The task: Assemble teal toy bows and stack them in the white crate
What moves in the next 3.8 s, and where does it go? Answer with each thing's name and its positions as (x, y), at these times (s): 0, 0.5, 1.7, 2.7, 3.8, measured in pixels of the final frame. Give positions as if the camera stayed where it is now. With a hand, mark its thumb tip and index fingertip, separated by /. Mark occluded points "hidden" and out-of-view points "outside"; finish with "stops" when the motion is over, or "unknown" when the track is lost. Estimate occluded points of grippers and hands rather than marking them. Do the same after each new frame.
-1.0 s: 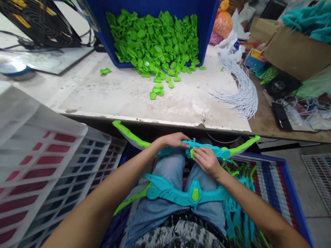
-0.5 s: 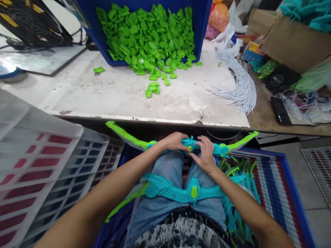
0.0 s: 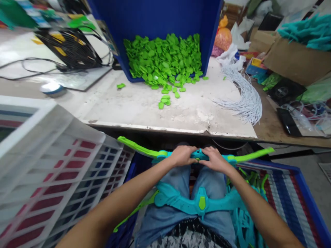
teal toy bow with green tips: (202, 203) (202, 203) (203, 193) (205, 193) (195, 195)
small green plastic cap: hidden hidden (200, 132) (205, 195) (195, 196)
left hand: (196, 161)/(196, 152) (192, 166)/(203, 159) (198, 184)/(199, 182) (206, 195)/(200, 187) (177, 203)/(196, 202)
right hand: (198, 158)/(197, 150) (160, 108)/(158, 106) (198, 134)/(197, 131) (200, 197)/(206, 179) (253, 122)/(256, 118)

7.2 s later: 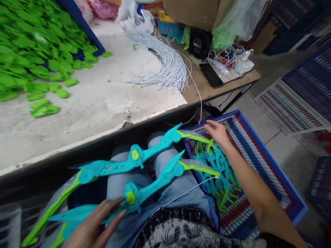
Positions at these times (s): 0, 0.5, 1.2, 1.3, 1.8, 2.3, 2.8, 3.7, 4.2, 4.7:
teal toy bow with green tips: (136, 156) (136, 156) (136, 155) (136, 155) (136, 153) (130, 158) (147, 154) (141, 160) (143, 159) (142, 162)
white bowstring: (199, 99) (199, 101) (206, 105) (205, 105) (187, 149) (110, 207) (73, 231) (85, 194) (88, 193) (75, 210)
right hand: (205, 126)/(204, 123) (207, 136)/(208, 135) (211, 144)/(211, 146) (210, 146)/(210, 146) (210, 148)/(218, 135) (185, 148)/(183, 141) (120, 167)/(104, 161) (126, 170)/(122, 162) (129, 169)/(121, 162) (129, 172)/(118, 166)

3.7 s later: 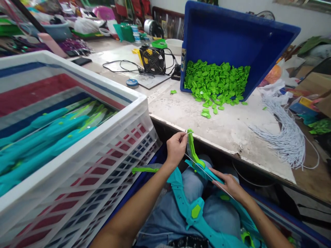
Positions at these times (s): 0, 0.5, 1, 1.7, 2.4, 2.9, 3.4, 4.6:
teal toy bow with green tips: (221, 183) (222, 184) (221, 186) (222, 194) (215, 203) (217, 197) (224, 204) (229, 208)
white bowstring: (217, 184) (219, 185) (215, 190) (205, 201) (202, 195) (207, 186) (179, 145) (178, 171)
left hand: (187, 135)/(189, 136) (188, 136)/(189, 137) (186, 140)/(188, 142) (177, 148)/(176, 145) (178, 148)/(178, 147) (183, 141)/(189, 145) (177, 141)/(176, 142) (179, 157)/(181, 160)
right hand: (213, 181)/(208, 169) (213, 181)/(208, 169) (213, 184)/(207, 170) (204, 171)/(200, 163) (180, 143)/(179, 146) (199, 123)/(198, 127) (182, 144)/(180, 145) (182, 157)/(179, 159)

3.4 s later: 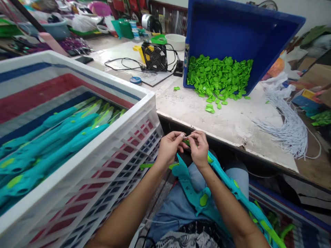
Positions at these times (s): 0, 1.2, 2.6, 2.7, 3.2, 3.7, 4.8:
teal toy bow with green tips: (203, 200) (203, 200) (203, 210) (203, 210) (216, 225) (217, 228) (211, 234)
small green plastic cap: (236, 184) (238, 188) (241, 189) stops
white bowstring: (161, 222) (161, 222) (173, 228) (173, 230) outside (154, 247) (164, 244)
white bowstring: (187, 138) (187, 163) (200, 176) stops
left hand: (186, 135)/(185, 136) (187, 150)/(188, 153) (157, 207)/(156, 205) (157, 202)/(158, 197) (148, 177)/(149, 177) (152, 167)/(154, 170) (158, 162)/(158, 158)
right hand: (190, 137)/(188, 139) (190, 149)/(187, 152) (165, 167)/(163, 161) (164, 169)/(158, 161) (168, 185)/(165, 170) (168, 186)/(165, 171) (159, 159)/(159, 163)

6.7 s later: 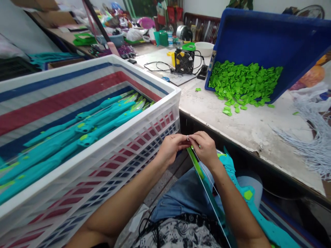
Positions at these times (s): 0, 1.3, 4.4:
teal toy bow with green tips: (247, 196) (250, 208) (7, 94)
teal toy bow with green tips: (220, 215) (224, 227) hidden
white bowstring: (211, 200) (188, 206) hidden
left hand: (188, 138)/(189, 139) (203, 208)/(205, 200) unknown
right hand: (190, 138)/(185, 140) (232, 191)/(238, 179) (147, 115)/(139, 108)

